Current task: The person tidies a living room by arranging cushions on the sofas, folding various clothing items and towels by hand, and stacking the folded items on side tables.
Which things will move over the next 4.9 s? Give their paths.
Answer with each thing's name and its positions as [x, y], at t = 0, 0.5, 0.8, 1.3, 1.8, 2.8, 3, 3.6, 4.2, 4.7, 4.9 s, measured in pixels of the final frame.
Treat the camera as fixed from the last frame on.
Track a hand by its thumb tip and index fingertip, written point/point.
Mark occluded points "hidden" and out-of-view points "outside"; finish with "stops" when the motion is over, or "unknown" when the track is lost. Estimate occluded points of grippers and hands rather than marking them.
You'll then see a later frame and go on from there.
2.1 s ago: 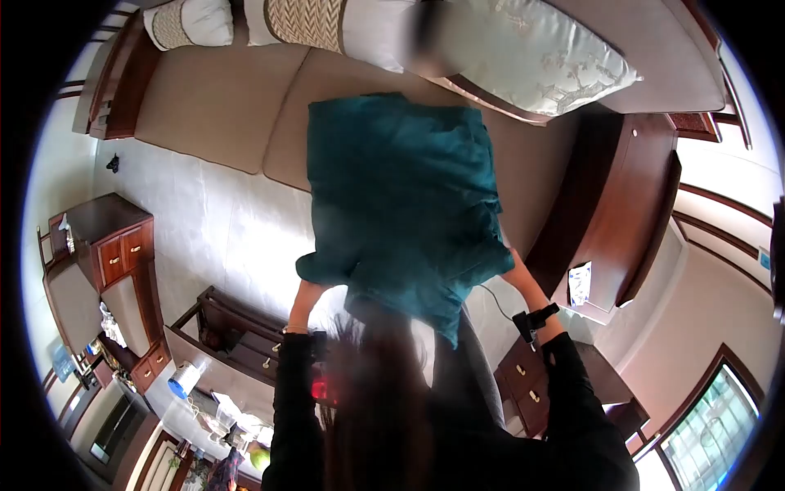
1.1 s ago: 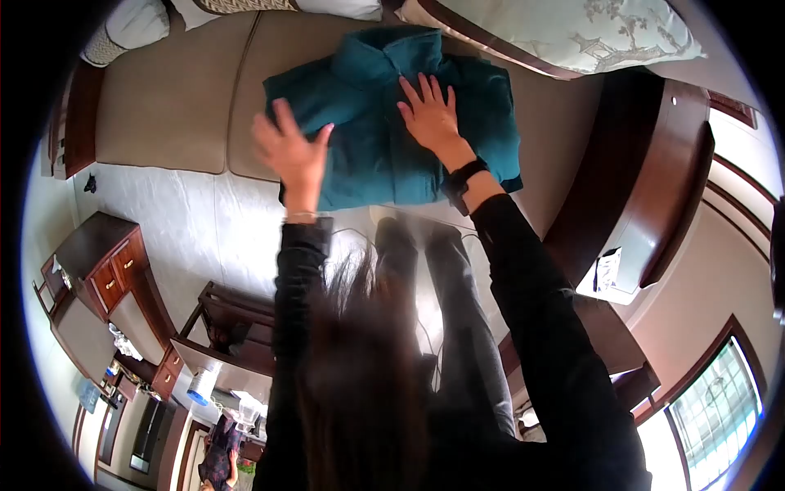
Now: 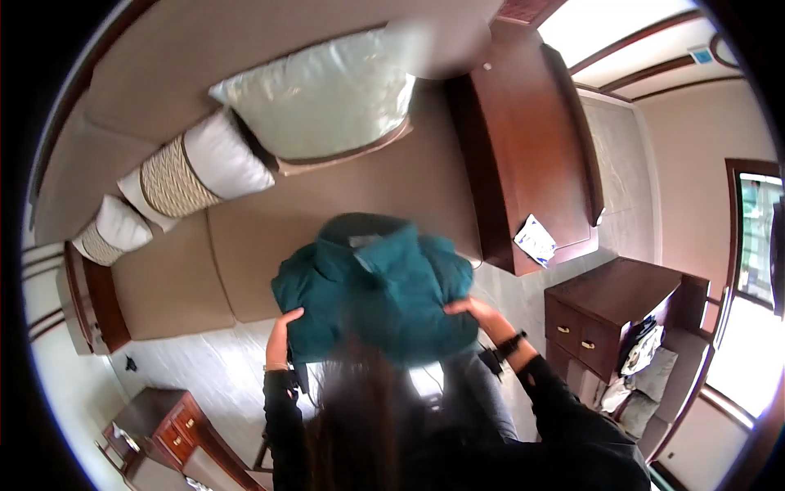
teal jacket: [374, 288] [580, 137] [592, 89] [559, 76] [559, 78] [556, 121] stops
white and blue packet: [535, 241] [535, 241] [535, 241] [535, 241] [535, 241] [545, 237] [547, 226] [588, 178] [561, 191] [563, 177] [562, 177]
small silver coin: hidden hidden hidden hidden hidden [564, 181] [570, 178] [578, 175] [589, 168] [575, 161] [575, 161]
left hand: [301, 310]/[311, 307] [573, 60]/[564, 57] [586, 24]/[575, 13] [486, 71]/[488, 55] [491, 84]/[493, 79] [558, 180]/[551, 176] [564, 179]/[560, 175] [570, 177]/[565, 171] [561, 215]/[565, 196] [561, 200]/[565, 183] [560, 202]/[563, 184]
right hand: [447, 310]/[436, 302] [584, 245]/[572, 227] [591, 150]/[578, 145] [575, 129]/[574, 120] [576, 127]/[575, 117] [549, 249]/[556, 227] [550, 241]/[558, 223] [580, 182]/[575, 178] [589, 174]/[583, 172] [576, 163]/[577, 167] [591, 181]/[588, 183]

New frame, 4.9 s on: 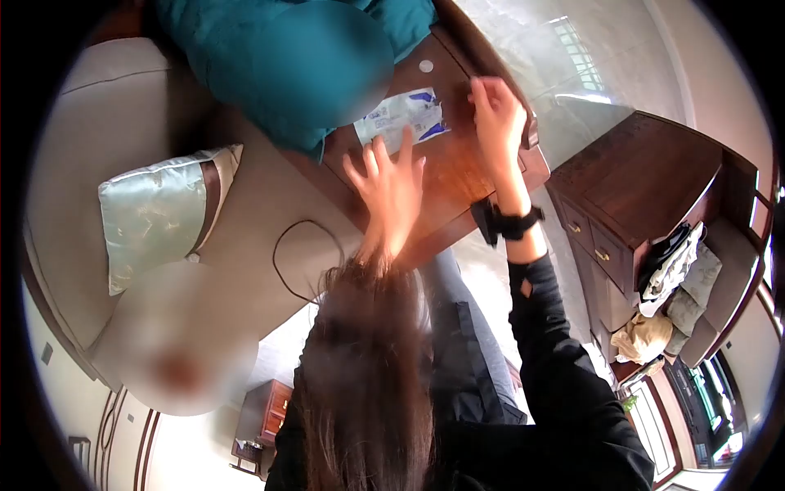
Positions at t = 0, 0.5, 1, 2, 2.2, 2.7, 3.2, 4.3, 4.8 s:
white and blue packet: [401, 120] [415, 140] [417, 164] [516, 418] [506, 417] [469, 405] [475, 413] hidden hidden
left hand: [420, 160]/[410, 129] [413, 169]/[408, 156] [396, 192]/[401, 161] [498, 415]/[497, 411] [490, 417]/[494, 413] [508, 411]/[512, 410] [563, 352]/[570, 345] [640, 353]/[639, 350] [654, 351]/[653, 347]
right hand: [476, 86]/[477, 89] [529, 291]/[528, 292] [458, 400]/[455, 398] [500, 414]/[500, 402] [497, 415]/[500, 407] [469, 398]/[469, 395] [470, 404]/[469, 403] [615, 376]/[614, 369] [650, 369]/[649, 367]

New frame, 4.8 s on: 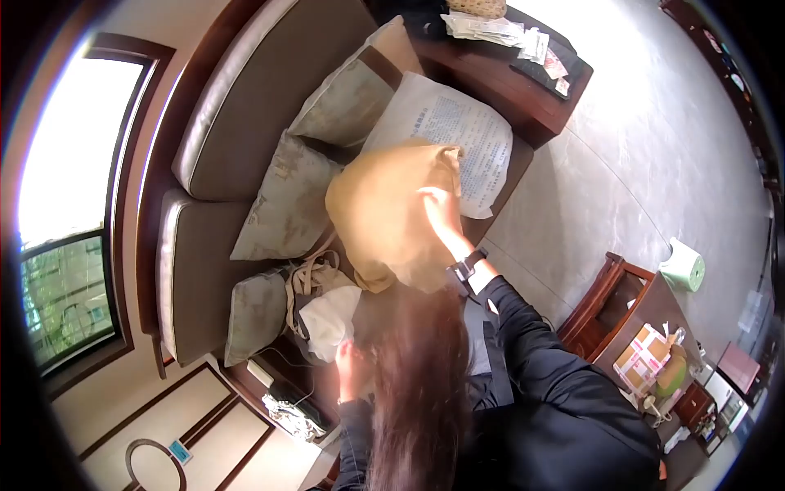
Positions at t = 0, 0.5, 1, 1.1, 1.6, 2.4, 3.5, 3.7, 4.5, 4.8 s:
tan garment: [392, 215] [400, 213] [358, 273] [357, 275] [364, 265] [348, 288] [315, 256] [323, 232] [398, 208] [398, 208]
white towel: [329, 319] [329, 319] [329, 319] [329, 319] [329, 319] [329, 325] [297, 345] [311, 355] [290, 400] [312, 421]
left hand: [354, 345]/[354, 341] [347, 217]/[356, 214] [297, 335]/[310, 326] [293, 352]/[305, 342] [367, 308]/[334, 298] [352, 335]/[347, 334] [323, 359]/[317, 359] [334, 366]/[329, 367] [310, 420]/[297, 407] [310, 461]/[303, 453]
right hand: [428, 194]/[430, 190] [428, 200]/[429, 196] [344, 322]/[331, 302] [355, 325]/[341, 315] [392, 250]/[387, 226] [358, 314]/[345, 281] [333, 270]/[314, 247] [337, 245]/[323, 226] [313, 345]/[319, 351] [315, 385]/[311, 381]

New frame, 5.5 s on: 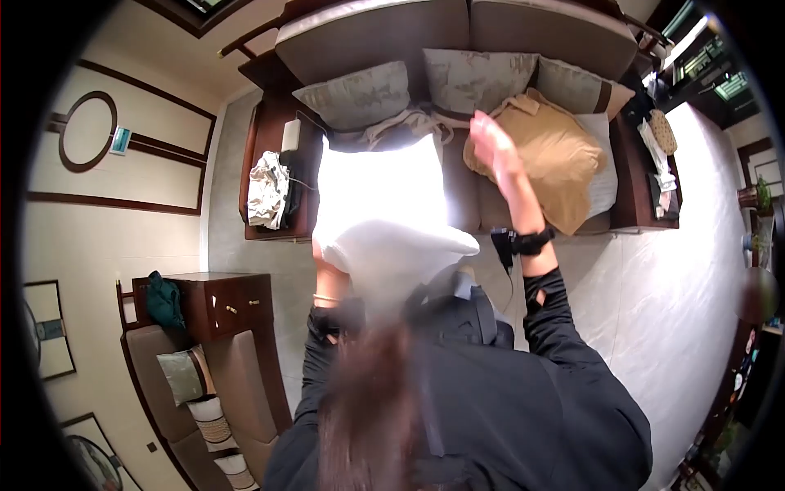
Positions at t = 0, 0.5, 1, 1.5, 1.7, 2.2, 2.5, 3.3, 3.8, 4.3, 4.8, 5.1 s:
white towel: [386, 215] [390, 251] [382, 212] [384, 219] [394, 255] [381, 228] [369, 166] [403, 176] [398, 251] [406, 247] [387, 264] [348, 252]
left hand: [329, 227]/[349, 213] [335, 279]/[341, 273] [303, 208]/[287, 190] [319, 276]/[319, 270] [327, 285]/[327, 280] [302, 219]/[312, 218] [269, 166]/[279, 164] [330, 205]/[333, 189] [320, 243]/[339, 243] [350, 288]/[353, 266] [320, 291]/[321, 280] [289, 298]/[289, 290]
right hand: [483, 127]/[467, 126] [440, 221]/[431, 215] [462, 161]/[466, 150] [478, 245]/[478, 236] [480, 259]/[478, 252] [476, 182]/[472, 186] [466, 118]/[467, 120] [486, 103]/[446, 112] [469, 219]/[460, 214] [474, 222]/[471, 203] [451, 226]/[452, 215] [387, 194]/[386, 189]

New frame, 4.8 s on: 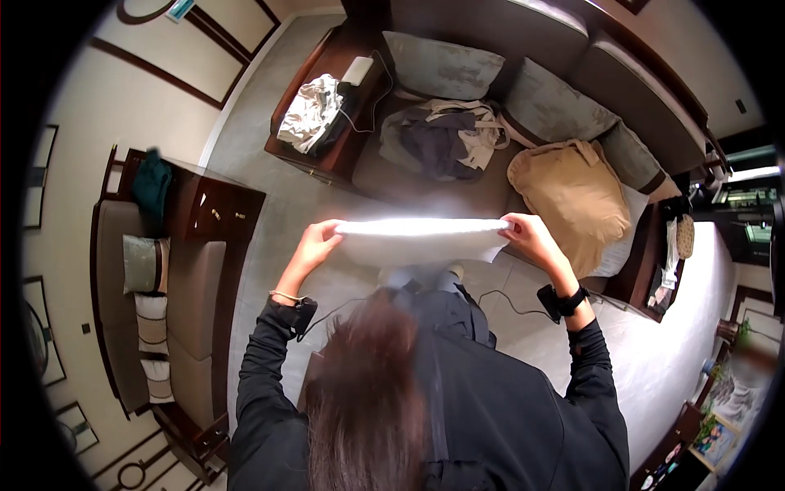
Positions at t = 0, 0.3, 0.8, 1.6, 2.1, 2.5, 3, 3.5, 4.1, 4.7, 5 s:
white towel: [421, 238] [388, 212] [268, 97] [316, 122] [311, 109] stops
gray-purple garment with white trim: [435, 144] [435, 144] [435, 144] [435, 144] [439, 142] [432, 161] [454, 171] [444, 166] [460, 167] [449, 52] [425, 39]
left hand: [342, 236]/[347, 225] [303, 229]/[306, 222] [218, 141]/[215, 133] [306, 123]/[297, 113] [328, 126]/[327, 117] [443, 135]/[425, 121] [427, 141]/[425, 140] [390, 140]/[388, 132] [454, 136]/[463, 136] [364, 3]/[369, 0] [322, 10]/[327, 2]
right hand: [502, 231]/[506, 222] [457, 174]/[458, 168] [314, 37]/[308, 35] [306, 107]/[308, 93] [429, 150]/[440, 142] [430, 172]/[432, 172] [490, 200]/[490, 198] [500, 196]/[498, 197] [492, 185]/[498, 185] [578, 79]/[581, 77] [560, 87]/[570, 83]

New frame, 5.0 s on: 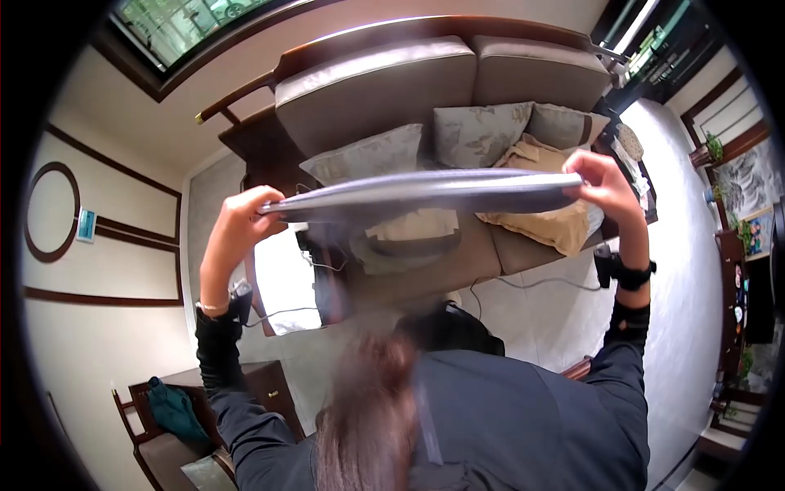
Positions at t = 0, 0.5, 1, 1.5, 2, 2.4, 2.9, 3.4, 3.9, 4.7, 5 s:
gray-purple garment with white trim: [417, 196] [359, 283] [197, 284] [259, 307] [267, 279] [280, 273] [271, 272] [197, 234] [283, 293] [279, 283] [281, 280]
left hand: [282, 212]/[282, 201] [268, 326]/[268, 319] [148, 334]/[144, 324] [234, 374]/[234, 367] [227, 299]/[227, 299] [268, 266]/[259, 248] [253, 260]/[253, 253] [169, 251]/[161, 237] [277, 324]/[265, 317] [272, 299]/[264, 284] [324, 308]/[323, 294]
right hand: [567, 191]/[568, 179] [451, 216]/[449, 210] [300, 189]/[289, 180] [347, 297]/[337, 292] [311, 232]/[310, 226] [312, 277]/[312, 281] [288, 287]/[286, 288] [224, 221]/[225, 216] [309, 297]/[315, 296] [339, 281]/[343, 263] [449, 231]/[455, 235]

